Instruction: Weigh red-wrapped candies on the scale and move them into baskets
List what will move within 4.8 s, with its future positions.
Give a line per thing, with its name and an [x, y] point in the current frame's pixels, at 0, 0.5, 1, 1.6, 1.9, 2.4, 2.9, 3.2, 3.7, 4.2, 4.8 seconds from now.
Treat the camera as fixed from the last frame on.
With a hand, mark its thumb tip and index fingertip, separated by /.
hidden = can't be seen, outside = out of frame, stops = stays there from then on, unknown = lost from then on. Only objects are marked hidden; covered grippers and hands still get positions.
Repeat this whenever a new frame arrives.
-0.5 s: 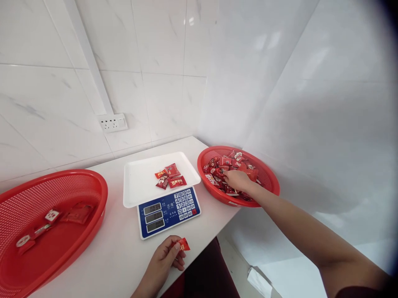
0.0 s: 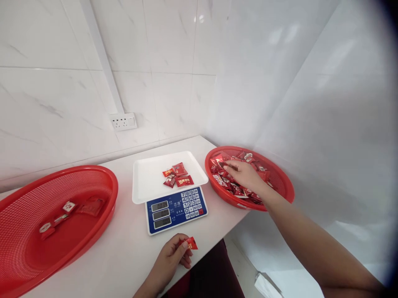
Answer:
small orange-red candy: [192, 243] [190, 244] [187, 243] [186, 241] [187, 239] [186, 239] [183, 239] [178, 246] [176, 245] [182, 214] [191, 165]
red candy packet with pale yellow print: [220, 161] [158, 182] [157, 185] stops
left hand: [189, 240]/[192, 247] [186, 241]/[189, 245] [185, 238]/[185, 241] [184, 235]/[183, 242] [185, 237]/[189, 251] [187, 240]/[189, 250] [183, 240]/[186, 253] [177, 243]/[182, 257] stops
right hand: [224, 168]/[220, 169] [171, 177]/[163, 173] [189, 237]/[190, 245] [185, 237]/[193, 246] [189, 234]/[195, 245] [187, 237]/[193, 247] [183, 239]/[190, 249] [179, 243]/[186, 253] [177, 243]/[183, 251] [186, 214]/[189, 222] [189, 166]/[194, 167]

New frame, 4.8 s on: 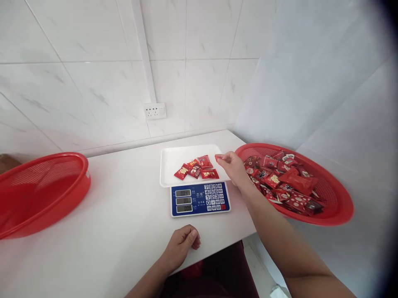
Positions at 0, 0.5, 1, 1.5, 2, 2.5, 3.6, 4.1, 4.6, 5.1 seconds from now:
small orange-red candy: [219, 157] [199, 154] hidden hidden hidden hidden hidden hidden hidden [184, 167]
red candy packet with pale yellow print: [182, 172] [182, 172] [182, 172] [182, 172] [182, 172] [182, 172] [183, 167] [156, 178] [126, 189] [126, 189]
left hand: [197, 229]/[199, 243] [197, 229]/[199, 243] [198, 230]/[200, 243] [198, 230]/[199, 243] [199, 231]/[200, 244] [130, 200]/[123, 188] [184, 170]/[182, 163] [150, 170]/[149, 163] [192, 170]/[196, 172] [145, 171]/[149, 166]
right hand: [216, 159]/[222, 161] [195, 156]/[195, 153] [208, 150]/[201, 148] [201, 164]/[200, 156] [239, 157]/[236, 152] [193, 177]/[187, 167] [203, 178]/[196, 169] [204, 177]/[197, 170] [206, 176]/[203, 173] [200, 174]/[195, 164]

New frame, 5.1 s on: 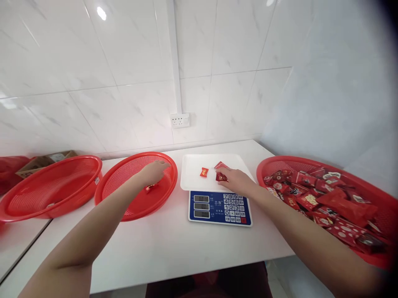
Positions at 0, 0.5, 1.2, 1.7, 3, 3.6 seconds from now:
glossy red candy packet: [221, 169] [218, 168] [223, 168] [221, 166] hidden [141, 202]
left hand: [169, 172]/[172, 168] [200, 169]/[198, 164] [212, 173]/[208, 168] [166, 174]/[167, 170] [169, 202]/[174, 190] [202, 239]/[205, 234]
right hand: [219, 181]/[215, 171] [216, 178]/[213, 161] [223, 174]/[223, 163] [224, 171]/[224, 159] [308, 222]/[295, 205] [318, 200]/[328, 210]

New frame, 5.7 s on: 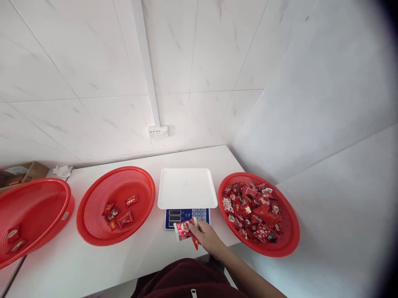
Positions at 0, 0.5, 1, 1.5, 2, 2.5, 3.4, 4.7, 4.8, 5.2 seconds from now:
red and white patterned packet: [184, 229] [188, 229] [192, 213] [185, 209] [183, 195] stops
small orange-red candy: [195, 243] [199, 242] [198, 226] [197, 223] [193, 215] [194, 200] [194, 192] stops
large red snack packet: [267, 214] [267, 214] [267, 214] [267, 214] [267, 214] [267, 214] [205, 219] [180, 225] stops
right hand: [189, 221]/[191, 231] [194, 224]/[196, 234] [195, 211]/[198, 221] [194, 208]/[193, 213] [193, 217]/[195, 210] [194, 202]/[196, 197] [210, 222]/[209, 213] [235, 219]/[236, 212] [236, 217]/[238, 212] [250, 202]/[249, 200]

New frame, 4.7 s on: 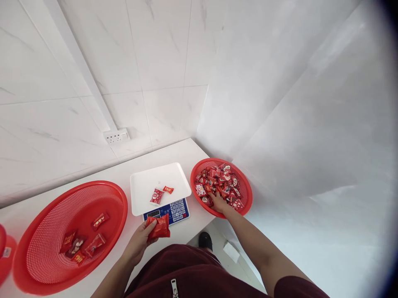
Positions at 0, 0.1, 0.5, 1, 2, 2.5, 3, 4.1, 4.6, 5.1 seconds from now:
large red snack packet: [159, 227] [158, 228] [156, 227] [155, 232] [168, 223] [155, 226] [151, 224] [150, 224] [150, 190] [150, 190]
dark red packet with gold label: hidden hidden hidden [182, 174] [173, 171] stops
left hand: [158, 219]/[159, 221] [157, 219]/[158, 222] [154, 219]/[155, 221] [154, 222]/[157, 223] [165, 214]/[168, 214] [152, 220]/[155, 218] [147, 218]/[150, 217] [149, 221]/[150, 217] [153, 201]/[146, 196] [164, 232]/[166, 227]
right hand: [208, 203]/[209, 196] [209, 200]/[210, 195] [216, 183]/[215, 182] [177, 173]/[176, 172] [176, 213]/[175, 216] unknown

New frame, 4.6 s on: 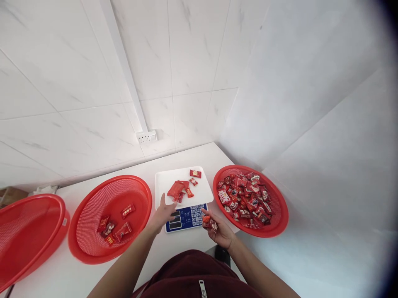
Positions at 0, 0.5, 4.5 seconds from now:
left hand: [177, 200]/[170, 194] [186, 233]/[187, 228] [103, 211]/[98, 206]

